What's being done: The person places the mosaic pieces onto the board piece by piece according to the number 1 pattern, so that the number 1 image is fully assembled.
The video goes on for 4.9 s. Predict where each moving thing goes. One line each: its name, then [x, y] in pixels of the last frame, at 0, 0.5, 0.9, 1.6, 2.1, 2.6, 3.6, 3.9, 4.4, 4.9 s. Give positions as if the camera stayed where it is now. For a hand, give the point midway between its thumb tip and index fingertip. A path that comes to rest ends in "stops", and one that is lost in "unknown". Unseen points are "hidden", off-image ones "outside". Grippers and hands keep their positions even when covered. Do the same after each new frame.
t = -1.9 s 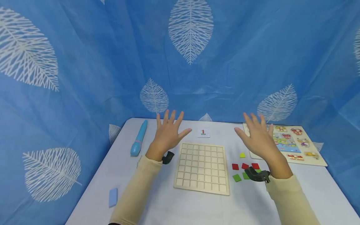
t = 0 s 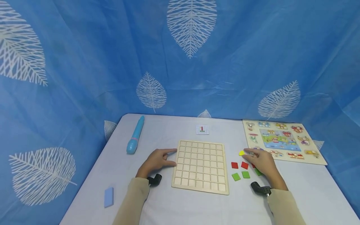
yellow triangular tile: [242, 153] [242, 153] [241, 153] [241, 153] [242, 151] [236, 150] [208, 149] [200, 146] [194, 146] [193, 147]
right hand: [245, 153] [245, 154] [244, 153] [244, 153] [246, 152] [238, 152] [210, 149] [202, 146] [195, 146] [194, 147]

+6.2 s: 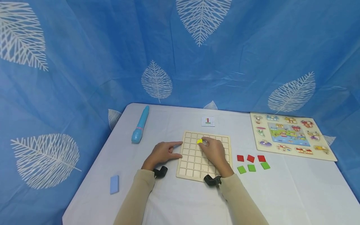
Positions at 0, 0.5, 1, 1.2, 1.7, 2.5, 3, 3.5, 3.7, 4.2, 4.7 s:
right hand: [201, 142] [202, 142] [202, 142] [204, 141] [231, 148] [246, 159] stops

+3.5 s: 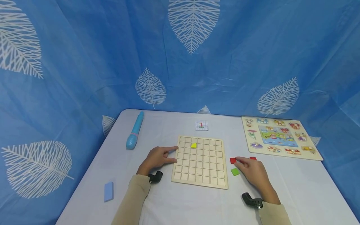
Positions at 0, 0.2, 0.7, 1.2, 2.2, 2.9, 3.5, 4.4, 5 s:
red square tile: [233, 161] [233, 160] [233, 160] [233, 158] [225, 151] [214, 146] [205, 144] [201, 145] [200, 145]
right hand: [237, 162] [237, 162] [237, 161] [237, 160] [228, 153] [217, 148] [207, 145] [203, 147] [202, 146]

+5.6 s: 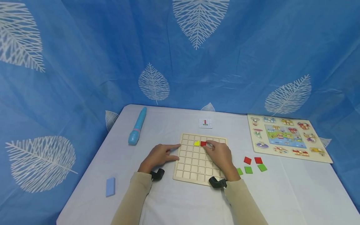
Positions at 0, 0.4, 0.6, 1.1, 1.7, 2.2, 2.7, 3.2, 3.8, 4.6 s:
right hand: [206, 145] [206, 145] [207, 145] [223, 147] [242, 157] [253, 159] [253, 161] [252, 163] [252, 163] [246, 161]

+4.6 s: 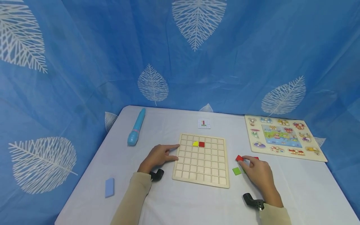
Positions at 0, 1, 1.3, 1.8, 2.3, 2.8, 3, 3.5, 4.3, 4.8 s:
red square tile: [239, 159] [216, 150] [210, 152] [204, 149] stops
right hand: [243, 161] [219, 152] [213, 153] [206, 150] [204, 150] [204, 151] [204, 151] [206, 151] [242, 150] [254, 156]

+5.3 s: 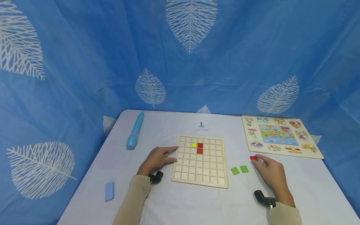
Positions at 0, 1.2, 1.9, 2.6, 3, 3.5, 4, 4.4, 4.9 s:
red square tile: [253, 159] [251, 159] [239, 157] [229, 157] [221, 155] [207, 155] [201, 156] stops
right hand: [256, 160] [253, 159] [241, 158] [231, 158] [222, 157] [208, 157] [201, 157] stops

